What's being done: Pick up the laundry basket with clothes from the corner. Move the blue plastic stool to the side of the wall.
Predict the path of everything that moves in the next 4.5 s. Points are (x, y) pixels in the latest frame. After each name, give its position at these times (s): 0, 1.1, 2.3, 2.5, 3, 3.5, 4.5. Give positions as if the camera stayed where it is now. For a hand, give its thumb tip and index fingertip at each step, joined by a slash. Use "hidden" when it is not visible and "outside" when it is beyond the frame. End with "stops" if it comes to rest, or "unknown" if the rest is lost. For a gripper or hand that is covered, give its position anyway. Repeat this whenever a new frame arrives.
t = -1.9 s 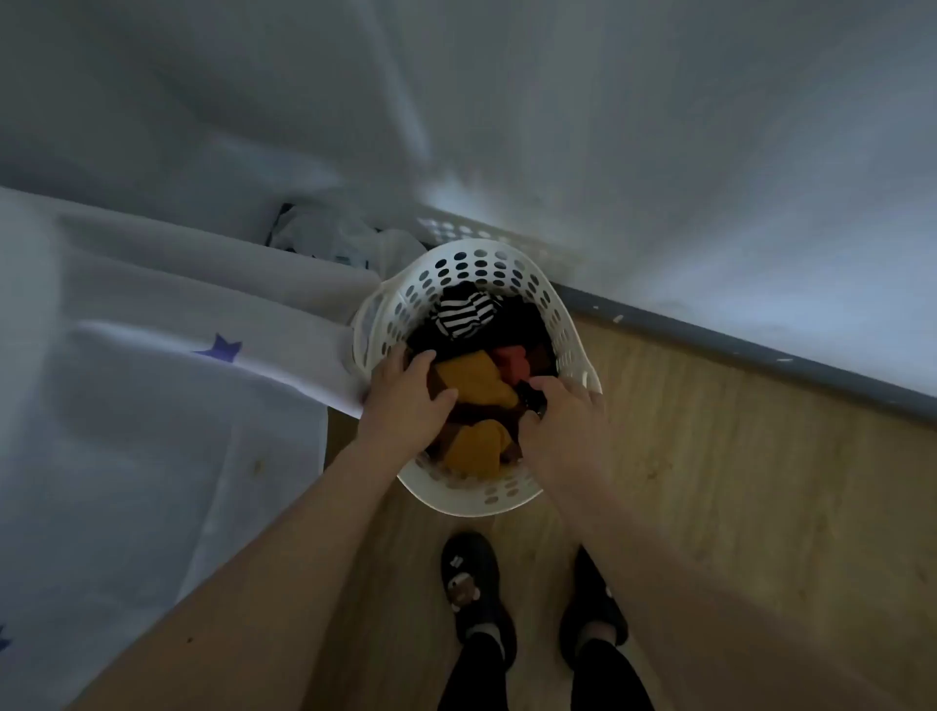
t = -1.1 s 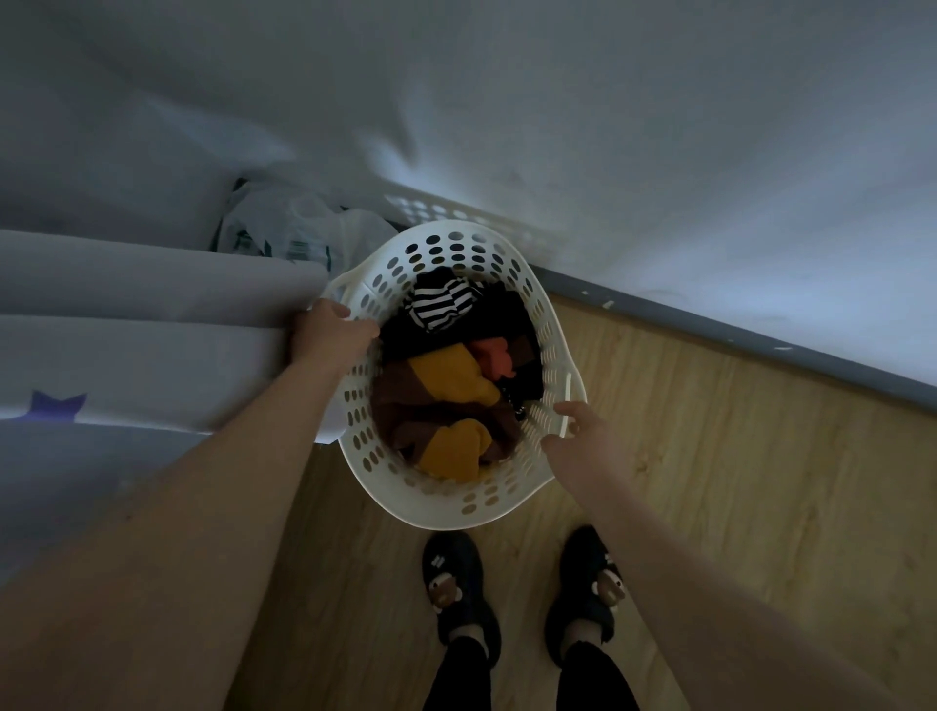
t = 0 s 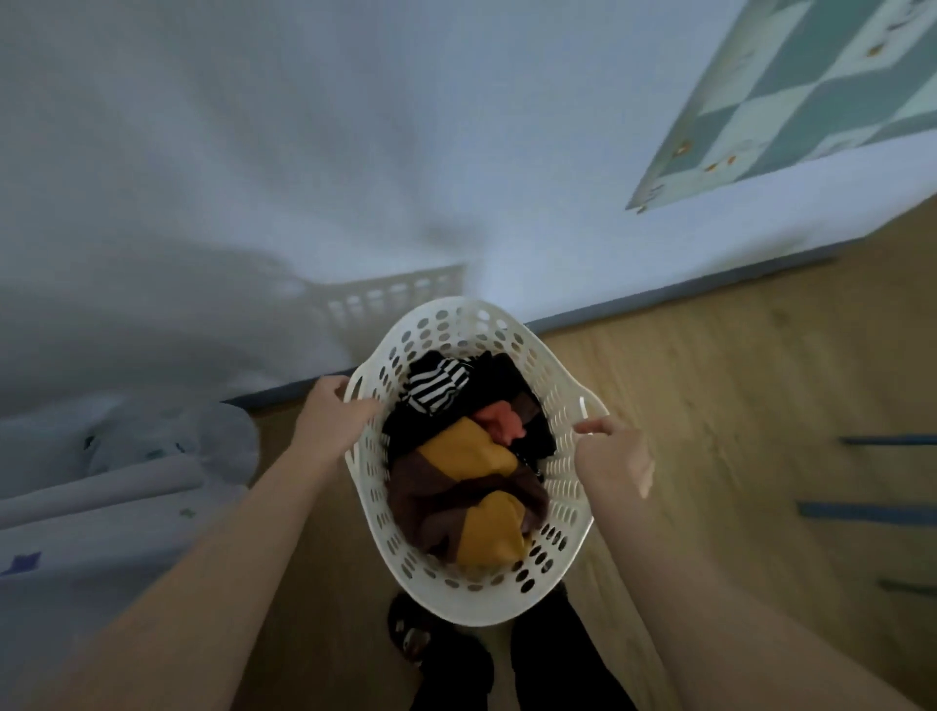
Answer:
white perforated laundry basket with clothes: (471, 457) (862, 562) (744, 499) stops
blue plastic stool: (886, 510) (886, 510) (886, 510) (886, 510) (886, 510) outside outside
left hand: (384, 401)/(359, 385) (842, 494)/(823, 489) outside outside outside outside outside
right hand: (596, 453)/(571, 426) outside outside outside outside outside outside

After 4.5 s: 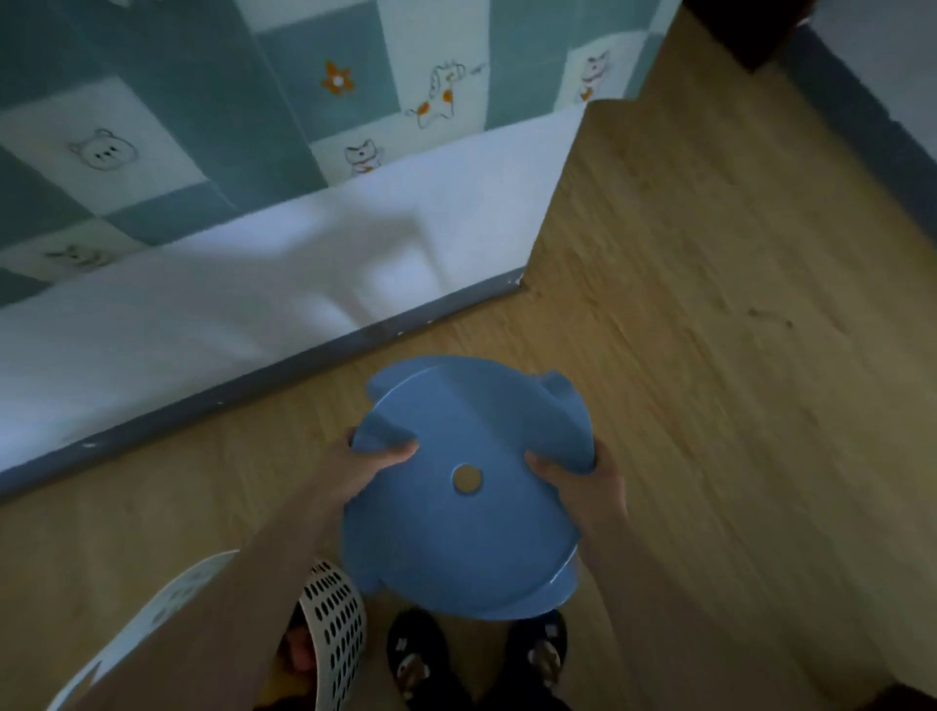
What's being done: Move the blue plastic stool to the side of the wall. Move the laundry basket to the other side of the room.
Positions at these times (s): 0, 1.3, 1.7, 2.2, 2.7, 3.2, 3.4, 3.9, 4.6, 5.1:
white perforated laundry basket with clothes: (278, 645) (278, 645) (278, 645) (278, 645) (278, 645) (253, 679) (253, 681) outside (647, 618) outside
blue plastic stool: (468, 482) (369, 361) (377, 356) stops
left hand: (426, 444)/(405, 433) (300, 346)/(283, 359) (258, 364)/(217, 353) (118, 561)/(87, 526) outside outside outside outside outside outside
right hand: (521, 453)/(557, 430) (394, 297)/(412, 287) (367, 316)/(377, 278) (259, 505)/(269, 461) outside outside outside outside outside outside

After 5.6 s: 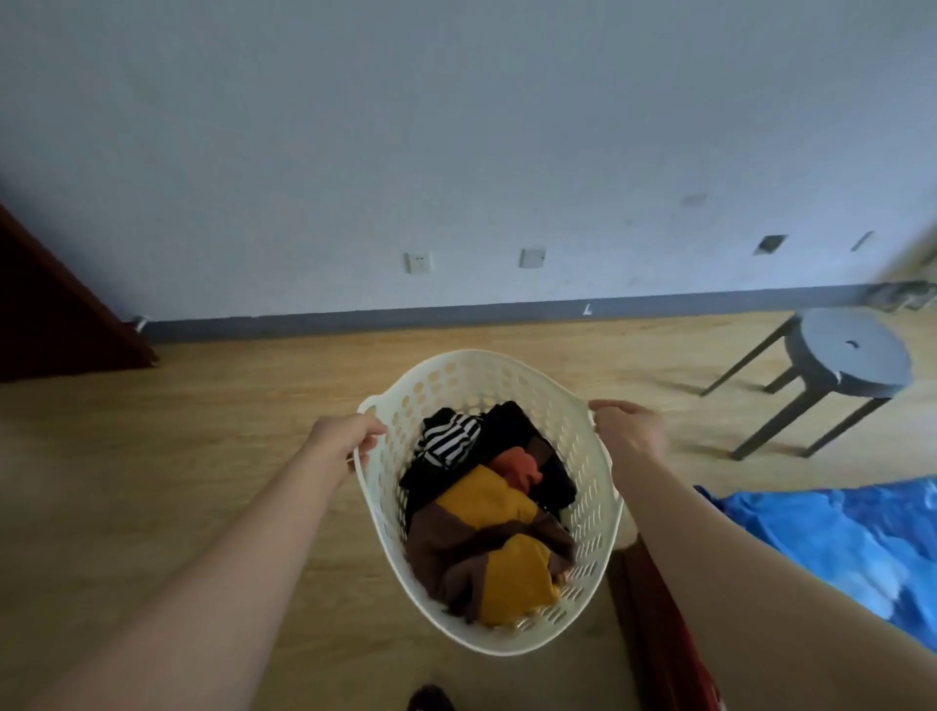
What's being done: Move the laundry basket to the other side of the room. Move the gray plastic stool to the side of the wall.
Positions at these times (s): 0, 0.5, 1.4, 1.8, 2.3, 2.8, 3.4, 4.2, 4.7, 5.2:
white perforated laundry basket with clothes: (488, 500) (542, 412) (557, 424) (545, 445) stops
gray plastic stool: (837, 364) (837, 364) (837, 364) (837, 364) (837, 364) (837, 364) (837, 364) (830, 369) (825, 374) (810, 334)
left hand: (385, 435)/(379, 433) (497, 311)/(492, 312) (546, 336)/(542, 338) (537, 347)/(526, 349) (621, 285)/(614, 275) (745, 243)/(742, 236) (864, 293)/(845, 289) (844, 324)/(816, 322) (847, 326)/(822, 326) (815, 293)/(790, 292)
right hand: (603, 420)/(585, 401) (651, 313)/(649, 309) (633, 358)/(627, 350) (626, 373)/(621, 378) (660, 313)/(654, 313) (794, 276)/(788, 272) (931, 330)/(922, 329) (896, 359)/(928, 384) (881, 353)/(872, 385) (872, 315)/(876, 335)

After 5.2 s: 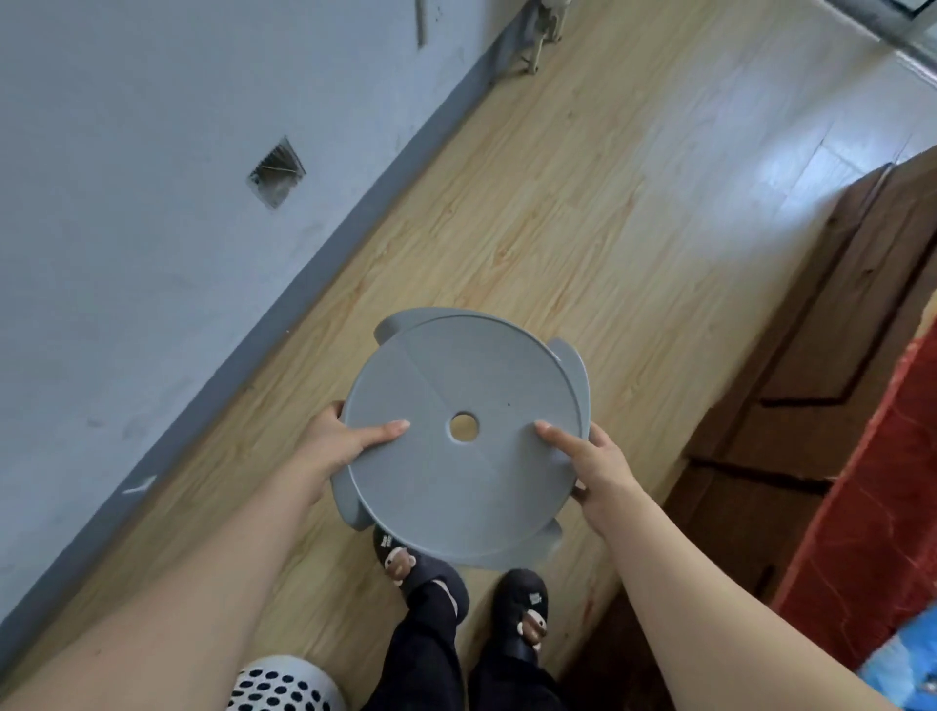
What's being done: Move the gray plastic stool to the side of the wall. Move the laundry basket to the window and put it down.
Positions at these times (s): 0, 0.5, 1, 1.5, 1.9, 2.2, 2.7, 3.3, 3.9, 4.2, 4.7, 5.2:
white perforated laundry basket with clothes: (283, 689) (283, 689) (283, 689) (283, 689) (283, 689) (283, 689) (283, 689) (283, 689) (283, 689) (283, 689) (283, 689) (309, 695)
gray plastic stool: (464, 431) (324, 372) (257, 348) (294, 348) (285, 347) (274, 345) (279, 328) stops
left hand: (411, 427)/(371, 413) (239, 416)/(206, 412) (184, 404)/(179, 411) (235, 400)/(211, 404) (231, 406)/(198, 406) (188, 390)/(117, 410) outside outside outside outside outside outside
right hand: (535, 424)/(560, 411) (328, 308)/(358, 286) (234, 270)/(257, 245) (268, 267)/(291, 254) (267, 266)/(286, 254) (267, 270)/(286, 225) (122, 371)/(111, 331) outside outside outside outside outside

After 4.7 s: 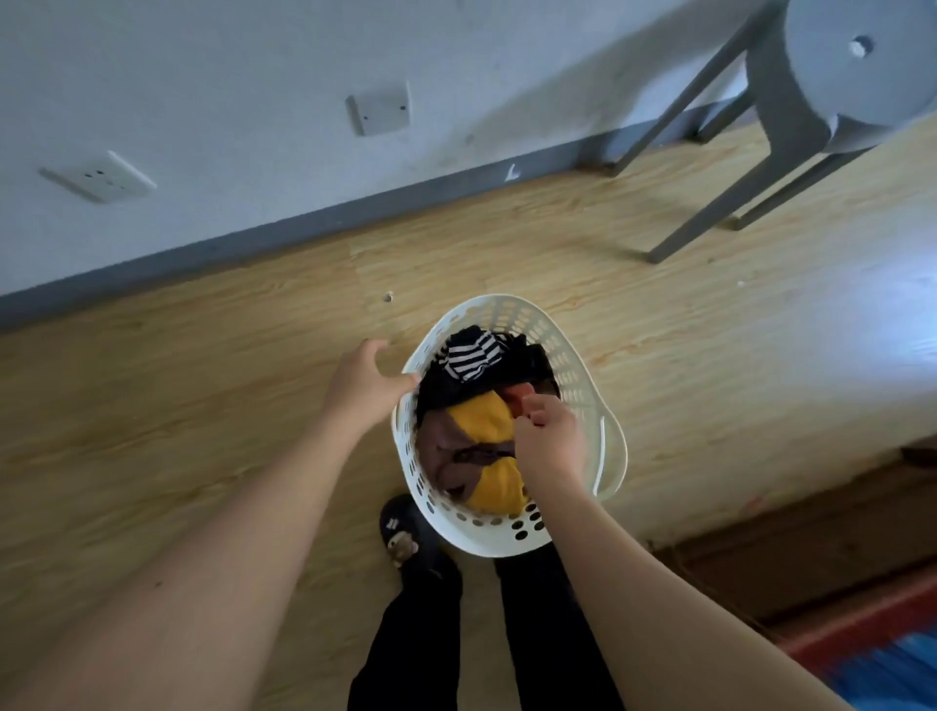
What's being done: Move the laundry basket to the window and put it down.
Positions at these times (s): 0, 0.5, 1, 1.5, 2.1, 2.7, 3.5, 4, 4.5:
white perforated laundry basket with clothes: (498, 425) (495, 422) (501, 424) (652, 391) outside outside outside outside outside
left hand: (419, 374)/(385, 343) (446, 399)/(403, 361) (455, 378)/(429, 374) (698, 258)/(651, 255) outside outside outside outside outside
right hand: (528, 419)/(526, 392) (607, 468)/(622, 438) (617, 450)/(631, 423) (918, 432)/(927, 392) outside outside outside outside outside

